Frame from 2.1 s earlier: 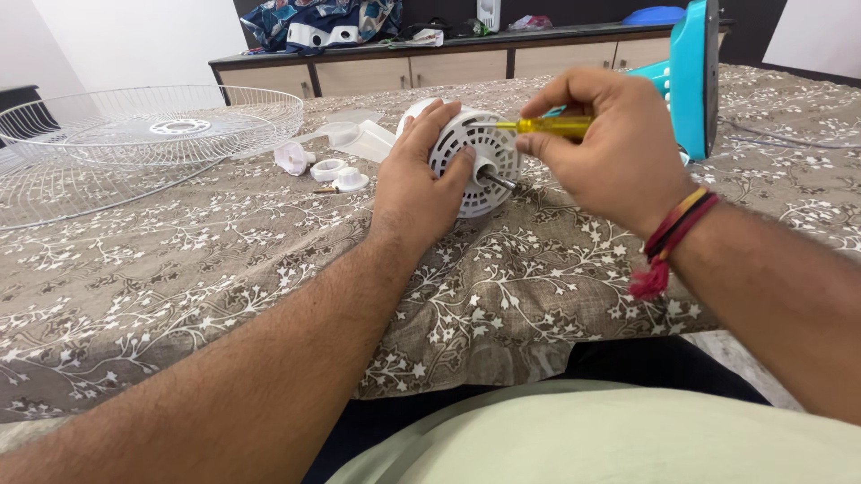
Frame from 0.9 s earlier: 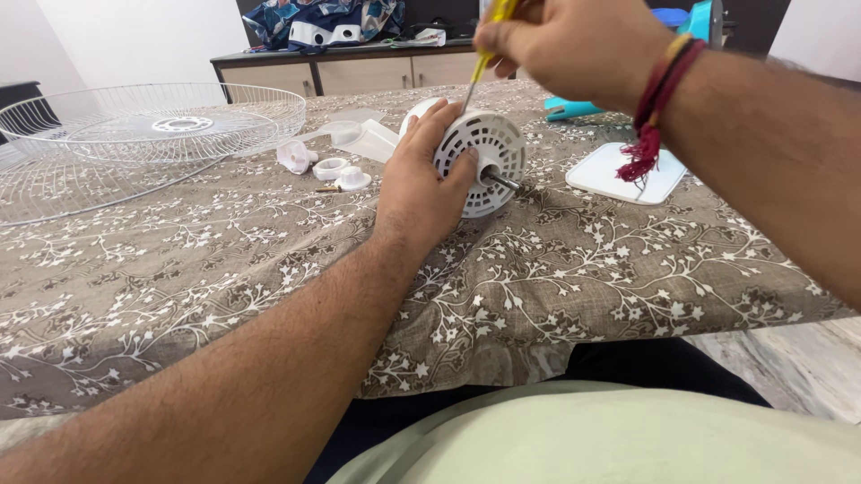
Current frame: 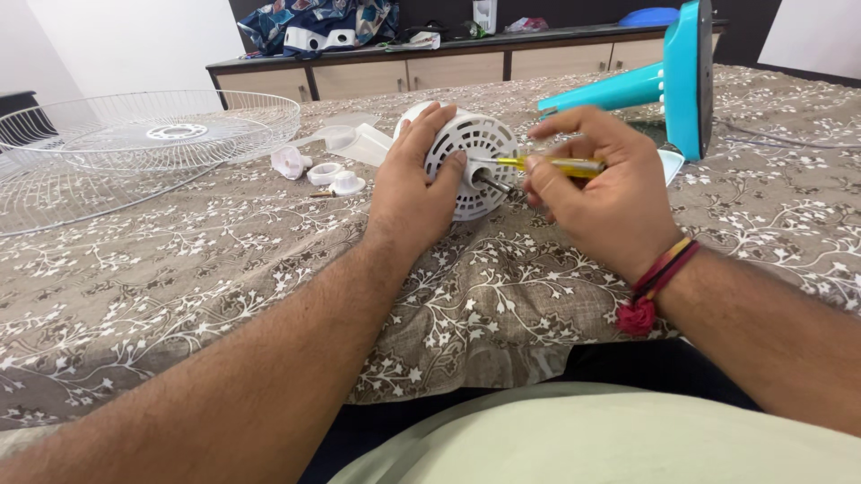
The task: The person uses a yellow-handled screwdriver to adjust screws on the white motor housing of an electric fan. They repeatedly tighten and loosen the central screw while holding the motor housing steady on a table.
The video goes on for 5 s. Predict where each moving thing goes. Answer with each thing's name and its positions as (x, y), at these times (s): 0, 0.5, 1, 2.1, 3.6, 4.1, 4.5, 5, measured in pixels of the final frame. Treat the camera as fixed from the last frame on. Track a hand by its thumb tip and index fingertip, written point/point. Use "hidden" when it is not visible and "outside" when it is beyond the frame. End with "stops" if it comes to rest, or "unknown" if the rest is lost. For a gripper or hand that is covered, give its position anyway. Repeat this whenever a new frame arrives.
yellow-handled screwdriver: (535, 164) (527, 167) (527, 168) (517, 161) (494, 162) (499, 155) (499, 154) (492, 159)
right hand: (538, 167)/(536, 147) (523, 170)/(528, 163) (518, 175)/(524, 167) (507, 158)/(512, 157) (496, 150)/(496, 173) (508, 159)/(506, 150) (507, 155)/(515, 156) (509, 153)/(516, 151)

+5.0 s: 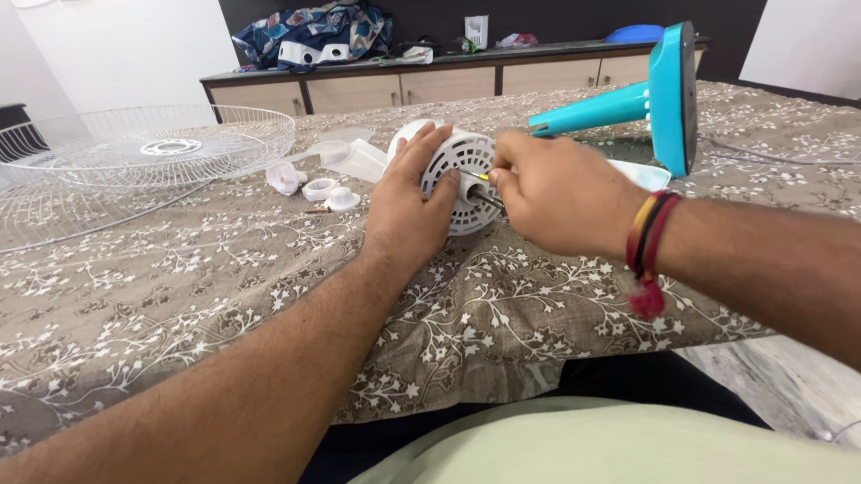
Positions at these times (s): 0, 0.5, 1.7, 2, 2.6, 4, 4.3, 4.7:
yellow-handled screwdriver: (487, 179) (500, 175) (504, 162) (511, 181) (525, 190) (494, 136) (488, 142) (483, 140)
white fan motor housing: (455, 176) (453, 175) (458, 180) (456, 178) (461, 180) (447, 149) stops
left hand: (451, 174)/(449, 130) (454, 171)/(448, 124) (442, 175)/(446, 135) (444, 173)/(445, 131) (447, 177)/(443, 129) (436, 162)/(425, 122) (430, 152)/(428, 146) (431, 156)/(421, 164)
right hand: (503, 173)/(510, 171) (505, 182)/(503, 174) (508, 176)/(510, 164) (508, 192)/(503, 175) (501, 188)/(501, 204) (463, 117)/(472, 139) (460, 120)/(467, 142) (452, 119)/(461, 142)

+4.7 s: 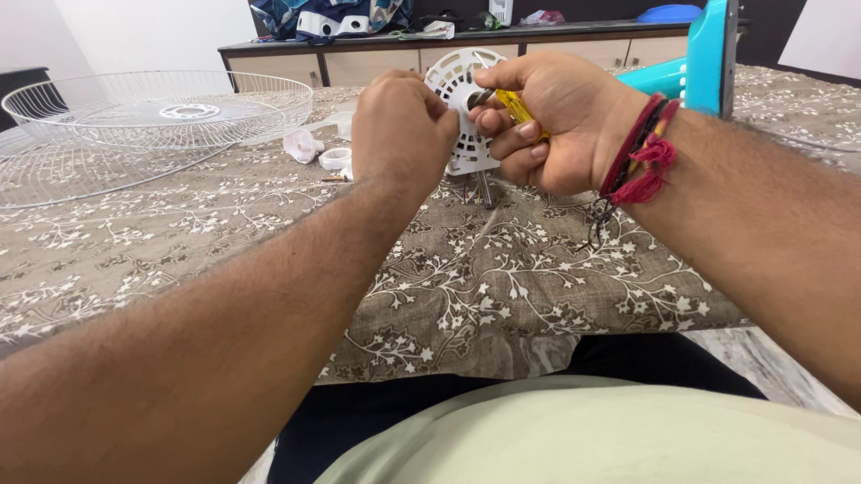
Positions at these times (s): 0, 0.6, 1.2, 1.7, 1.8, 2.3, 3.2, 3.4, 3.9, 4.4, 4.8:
yellow-handled screwdriver: (510, 102) (506, 107) (514, 104) (521, 97) (513, 99) (508, 96) (481, 139) (488, 155) (492, 166) (490, 153) (498, 171)
white fan motor housing: (464, 110) (463, 112) (469, 113) (475, 115) (469, 115) (468, 112) (444, 108) (441, 105) (454, 99) (428, 123) (427, 137)
left hand: (453, 120)/(442, 129) (456, 126)/(439, 133) (460, 123)/(441, 110) (460, 119)/(447, 63) (457, 112)/(440, 71) (449, 120)/(441, 69) (425, 166)/(378, 98) (433, 171)/(385, 100) (431, 174)/(394, 82) (435, 162)/(378, 118) (429, 164)/(384, 136)
right hand: (479, 78)/(487, 102) (476, 87)/(487, 105) (482, 82)/(493, 102) (495, 89)/(504, 125) (488, 88)/(497, 124) (485, 83)/(486, 125) (464, 166)/(464, 170) (468, 191)/(473, 192) (470, 213)/(481, 207) (475, 176)/(481, 185) (485, 233)/(481, 203)

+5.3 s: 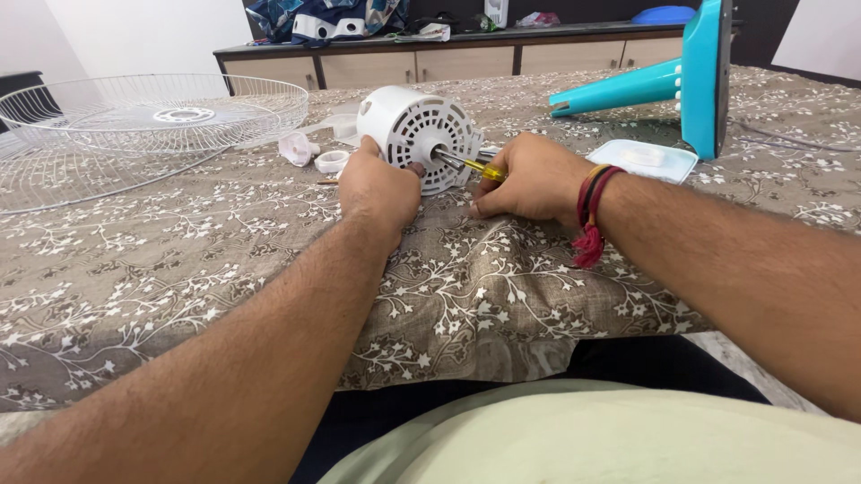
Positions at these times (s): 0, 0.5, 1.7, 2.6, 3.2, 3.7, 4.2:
yellow-handled screwdriver: (486, 169) (523, 132) (524, 136) (547, 63) (562, 44) (544, 47) (536, 51)
white fan motor housing: (418, 138) (419, 141) (420, 126) (467, 118) (482, 115) stops
left hand: (419, 173)/(393, 156) (416, 156)/(371, 122) (413, 132)/(417, 136) (455, 92)/(455, 124) (497, 91)/(479, 127) (509, 97)/(485, 139) (511, 96)/(450, 57)
right hand: (473, 215)/(484, 203) (504, 139)/(516, 149) (517, 143)/(504, 139) (518, 79)/(520, 83) (528, 70)/(532, 68) (517, 82)/(521, 80) (527, 84)/(506, 76)

